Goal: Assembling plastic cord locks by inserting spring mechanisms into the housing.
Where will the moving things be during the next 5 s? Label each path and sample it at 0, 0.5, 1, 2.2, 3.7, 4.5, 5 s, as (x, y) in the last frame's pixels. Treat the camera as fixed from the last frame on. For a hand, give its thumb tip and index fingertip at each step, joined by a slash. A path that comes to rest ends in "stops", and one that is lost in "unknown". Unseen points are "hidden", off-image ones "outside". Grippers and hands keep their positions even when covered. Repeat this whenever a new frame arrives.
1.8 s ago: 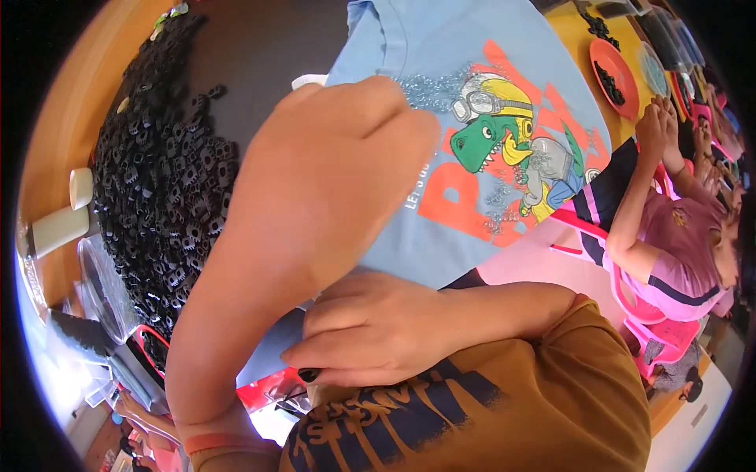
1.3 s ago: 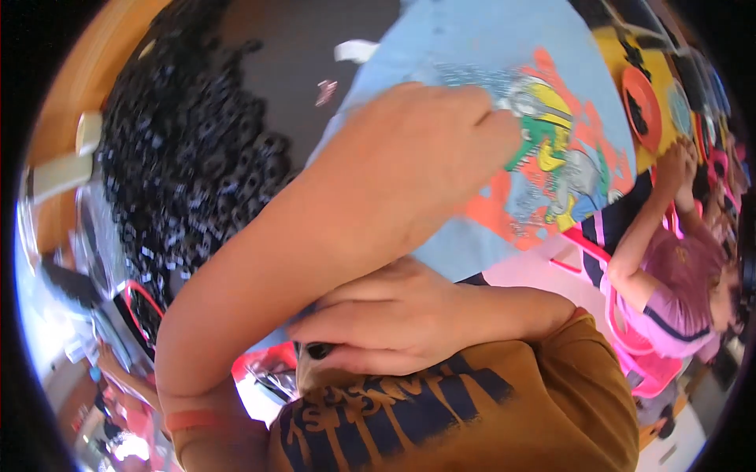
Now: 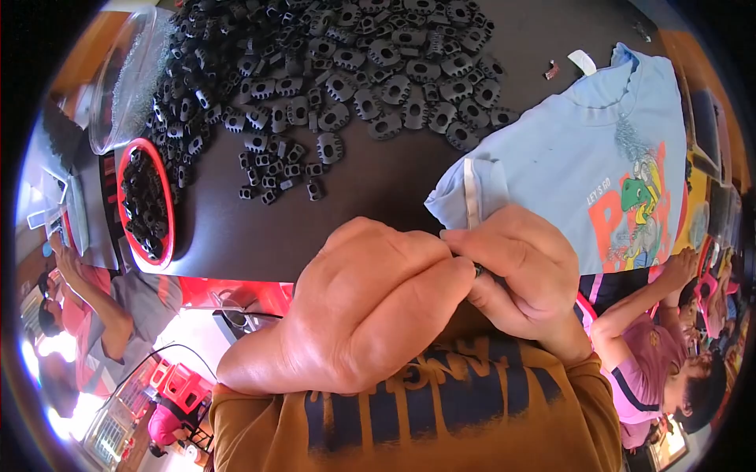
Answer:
black cord lock housing: (480, 270) (481, 265) (481, 254) (465, 252) (466, 255) hidden hidden
small metal spring: (475, 269) (485, 267) (484, 256) (466, 252) hidden hidden hidden
small black plunger: (315, 189) (315, 189) (324, 192) (466, 245) hidden hidden hidden
left hand: (436, 277)/(453, 263) (351, 249)/(365, 222) (316, 206)/(315, 177) (436, 265)/(451, 231) (420, 255)/(454, 217) (375, 231)/(385, 206) (400, 254)/(386, 239)
right hand: (458, 278)/(450, 239) (465, 272)/(454, 235) (464, 271)/(454, 219) (458, 264)/(461, 224) (458, 278)/(448, 250) unknown

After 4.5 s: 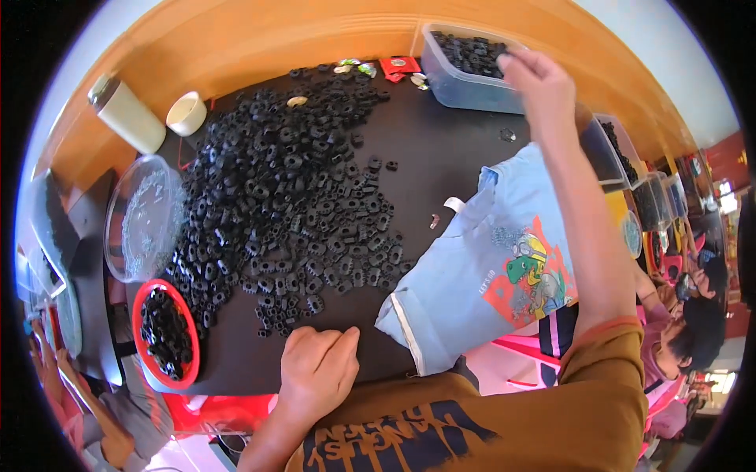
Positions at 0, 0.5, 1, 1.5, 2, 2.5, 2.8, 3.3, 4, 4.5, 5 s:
black cord lock housing: hidden hidden hidden hidden hidden hidden hidden hidden (341, 284) (385, 340) (389, 350)
left hand: (347, 348)/(351, 332) (365, 357)/(355, 350) (373, 341)/(366, 335) (375, 327)/(374, 319) (374, 317)/(374, 304) (377, 315)/(379, 302) (371, 327)/(373, 320) (361, 359)/(356, 351) (334, 298)/(336, 276) (368, 347)/(357, 318) (391, 295)/(394, 289)
right hand: (503, 62)/(503, 56) (444, 122)/(439, 95) (377, 292)/(360, 265) (378, 284)/(371, 259) (385, 263)/(377, 248) (383, 260)/(382, 254) (390, 268)/(382, 251) (384, 347)/(372, 324) (378, 368)/(376, 351) (387, 357)/(389, 325) (387, 365)/(392, 345)

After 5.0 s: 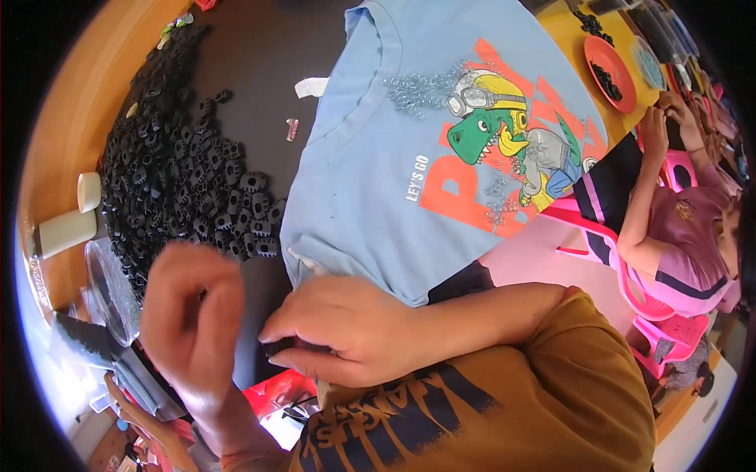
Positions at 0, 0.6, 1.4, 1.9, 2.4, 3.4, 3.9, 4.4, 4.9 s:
black cord lock housing: (276, 347) (276, 351) (278, 354) (277, 353) (278, 356) (331, 271) (335, 283) (352, 284) hidden
tangled metal springs: hidden (371, 141) (382, 148) (387, 156) (362, 159) (282, 275) (296, 280) hidden hidden
small metal spring: hidden hidden hidden hidden hidden (295, 276) (306, 281) (325, 280) hidden
left hand: (230, 289)/(226, 281) (350, 184)/(385, 146) (342, 161)/(362, 133) (360, 174)/(372, 154) (358, 175)/(362, 148) (261, 287)/(270, 253) (284, 292)/(278, 277) (265, 239)/(278, 243) (290, 314)/(295, 304)
right hand: (285, 364)/(272, 342) (289, 370)/(291, 344) (288, 367)/(284, 347) (291, 370)/(293, 346) (289, 368)/(287, 349) (317, 288)/(301, 263) (312, 296)/(303, 272) (329, 292)/(324, 276) (379, 245)/(377, 230)

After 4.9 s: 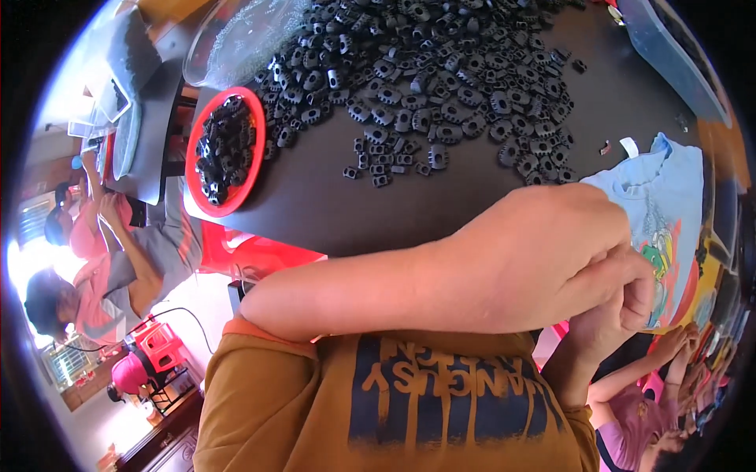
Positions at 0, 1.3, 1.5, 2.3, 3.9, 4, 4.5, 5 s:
black cord lock housing: hidden (501, 253) (503, 259) (480, 255) (486, 249) (493, 246) (505, 243) (495, 263)
small metal spring: hidden (496, 247) (491, 248) (474, 253) hidden hidden hidden hidden
small black plunger: hidden hidden hidden (355, 176) (478, 239) (488, 240) (494, 233) (486, 258)
left hand: (612, 267)/(594, 259) (473, 244)/(494, 224) (459, 269)/(488, 231) (345, 188)/(345, 173) (463, 235)/(478, 220) (466, 235)/(485, 224) (474, 231)/(496, 213) (463, 251)/(488, 240)
right hand: (601, 266)/(612, 259) (475, 269)/(489, 237) (473, 270)/(487, 243) (462, 270)/(474, 239) (472, 260)/(484, 244) (475, 257)/(486, 240) (506, 263)/(500, 234) (484, 278)/(489, 257)

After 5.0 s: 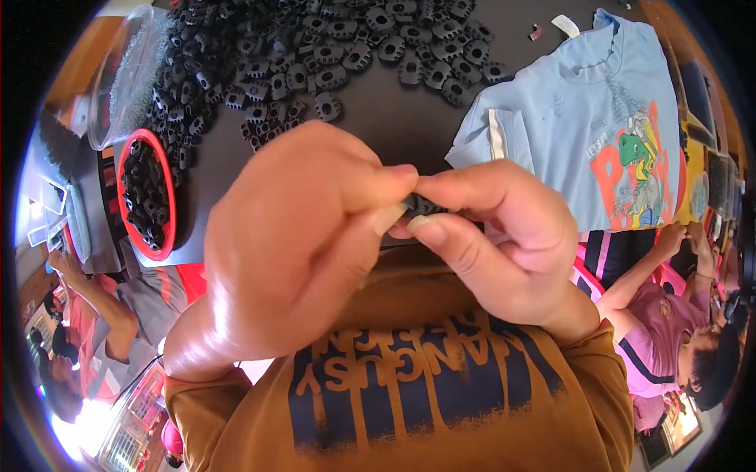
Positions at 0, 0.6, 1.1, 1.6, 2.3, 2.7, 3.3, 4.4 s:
black cord lock housing: (425, 206) (429, 161) (440, 161) hidden hidden hidden hidden hidden
black cord lock housing: (327, 106) (327, 106) (327, 106) (327, 106) (327, 106) (327, 106) (363, 131) (489, 230)
left hand: (375, 205)/(400, 181) (391, 201)/(416, 101) (408, 174)/(418, 124) (390, 181)/(379, 105) (328, 197)/(330, 163) (328, 148)/(318, 108) (343, 141)/(350, 117) (535, 106)/(556, 98)
right hand: (421, 228)/(416, 200) (471, 181)/(444, 148) (463, 186)/(442, 164) unknown

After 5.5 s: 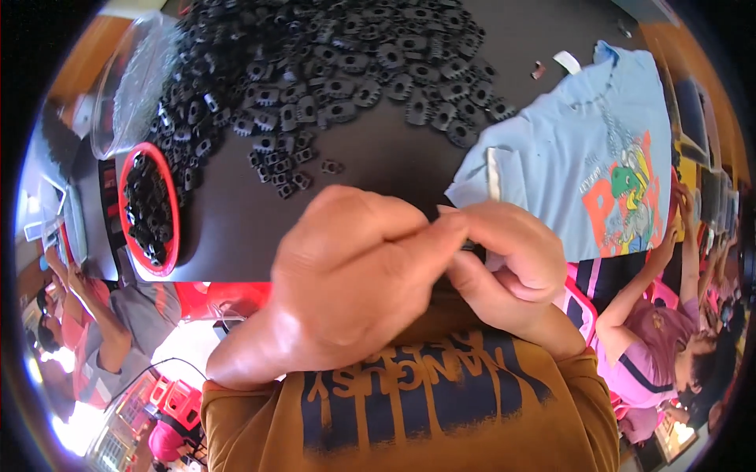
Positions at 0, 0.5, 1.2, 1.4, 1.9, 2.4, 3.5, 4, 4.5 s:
black cord lock housing: (470, 249) (463, 235) (457, 237) (457, 232) (457, 226) (467, 225) (513, 173) hidden hidden
small black plunger: (332, 168) (332, 168) (346, 163) (393, 192) (454, 219) hidden hidden hidden hidden
left hand: (419, 254)/(456, 223) (285, 191)/(288, 164) (334, 178)/(337, 156) (365, 204)/(367, 179) (409, 235)/(431, 208) (416, 223)/(442, 213) (469, 186)/(503, 137) (373, 229)/(386, 208) (379, 220)/(395, 196)
right hand: (440, 253)/(446, 218) (437, 254)/(448, 211) (433, 253)/(441, 213) (436, 251)/(444, 209) (446, 245)/(446, 203) (443, 241)/(448, 215) (525, 201)/(505, 162) unknown

